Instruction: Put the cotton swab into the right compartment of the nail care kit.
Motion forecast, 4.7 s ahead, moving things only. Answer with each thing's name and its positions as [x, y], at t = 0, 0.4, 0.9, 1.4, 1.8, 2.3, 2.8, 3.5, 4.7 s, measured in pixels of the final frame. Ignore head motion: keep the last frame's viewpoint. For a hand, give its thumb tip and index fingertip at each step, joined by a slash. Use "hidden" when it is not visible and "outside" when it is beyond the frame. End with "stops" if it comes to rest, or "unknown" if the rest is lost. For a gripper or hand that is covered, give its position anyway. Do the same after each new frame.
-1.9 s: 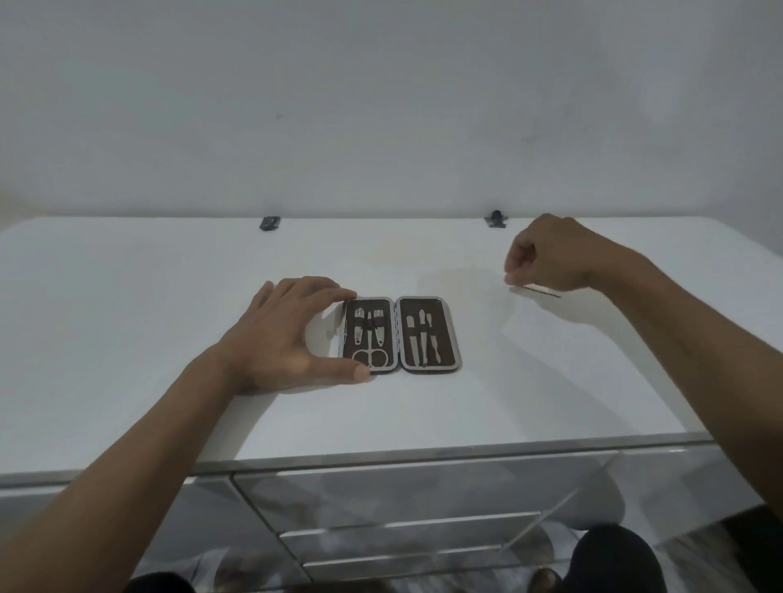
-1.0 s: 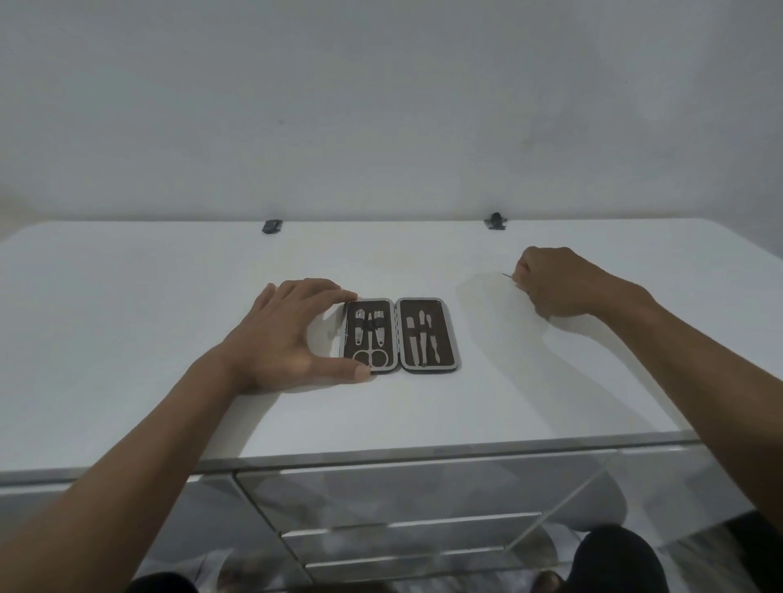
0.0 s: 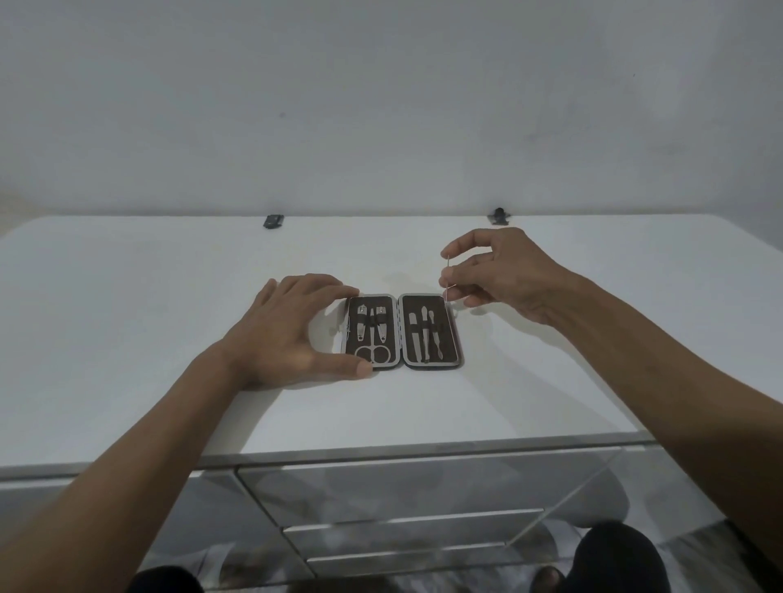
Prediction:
thin metal manicure stick: [449, 279] [440, 292] [440, 306] [441, 315] [442, 321] [443, 320] [443, 329] [443, 334] [440, 320]
left hand: [368, 364]/[358, 293] [369, 364]/[359, 293] [369, 365]/[359, 293] [369, 364]/[359, 293] [374, 367]/[365, 296] [376, 367]/[364, 297] [373, 368]/[363, 297] [373, 365]/[363, 295] [384, 356]/[356, 300]
right hand: [446, 278]/[446, 262] [440, 287]/[441, 273] [436, 296]/[438, 284] [441, 307]/[443, 296] [437, 308]/[439, 303] [453, 297]/[439, 298] [462, 304]/[439, 309] [468, 314]/[440, 317] [454, 305]/[449, 301]

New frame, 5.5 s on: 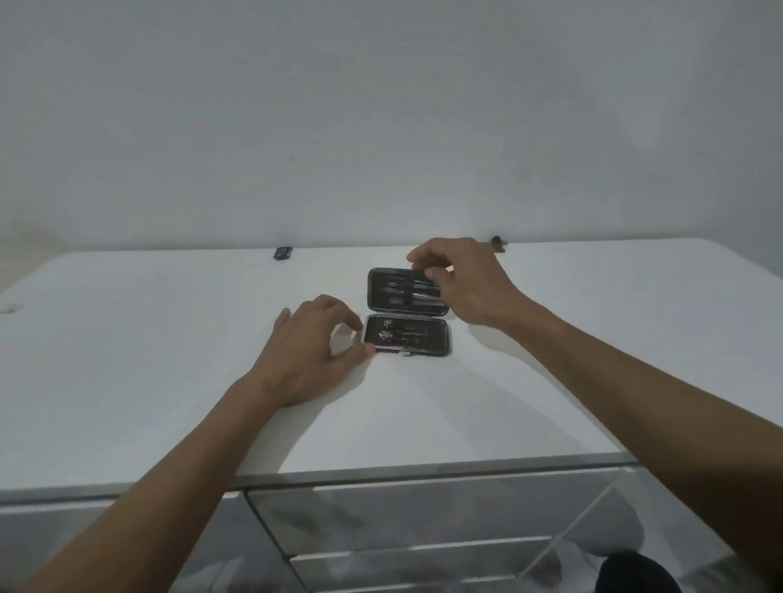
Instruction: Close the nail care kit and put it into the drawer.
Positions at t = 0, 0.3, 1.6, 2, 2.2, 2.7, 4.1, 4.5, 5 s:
checkered nail care kit case: [407, 317] [406, 325] [398, 325] [399, 326] [400, 327] [402, 328] [406, 341] stops
white drawer: [422, 514] [422, 514] [422, 514] [422, 514] [422, 514] [422, 514] outside outside outside
left hand: [375, 344]/[360, 329] [380, 344]/[366, 279] [380, 335]/[378, 318] [376, 339]/[376, 321] [381, 335]/[378, 319] [367, 338]/[367, 320] outside outside outside
right hand: [436, 270]/[412, 263] [432, 303]/[415, 297] [422, 340]/[420, 317] [421, 343]/[420, 322] [422, 338]/[419, 322] [432, 340]/[430, 315] outside outside outside

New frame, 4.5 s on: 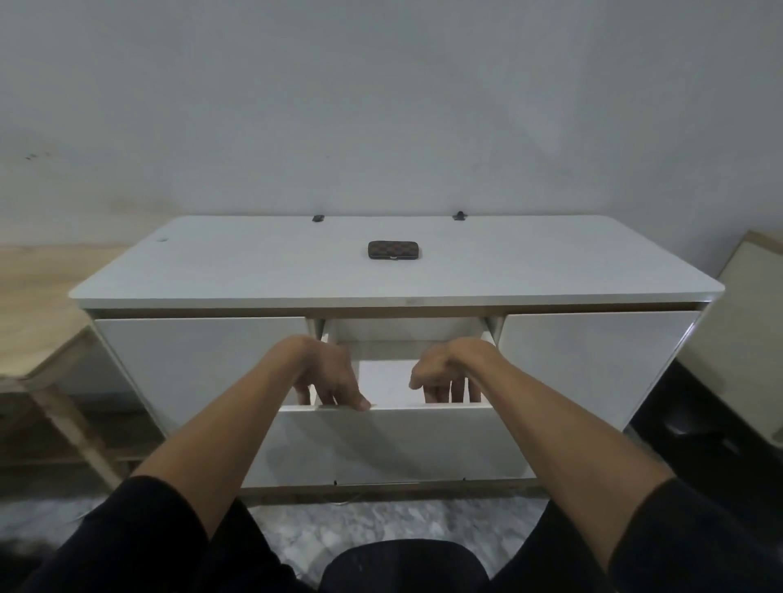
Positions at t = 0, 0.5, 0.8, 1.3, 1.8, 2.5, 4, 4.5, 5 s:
checkered nail care kit case: [393, 249] [393, 249] [393, 249] [385, 248] [390, 264] [400, 373] [401, 363] stops
white drawer: [404, 434] [418, 428] [418, 428] [418, 428] [418, 428] [418, 428] [418, 428] [409, 428] [404, 361]
left hand: [366, 407]/[352, 405] [365, 378]/[359, 370] [360, 353]/[343, 326] [357, 358]/[336, 331] [346, 359]/[336, 334] [332, 368]/[334, 337] [378, 376]/[373, 362] [368, 424]/[372, 404] [364, 331]/[364, 335]
right hand: [417, 383]/[436, 408] [408, 382]/[426, 398] [381, 266]/[385, 277] [378, 255]/[382, 234] [385, 273]/[390, 259] [396, 386]/[400, 364] [391, 389]/[405, 389] [434, 420]/[427, 400] [419, 329]/[422, 333]

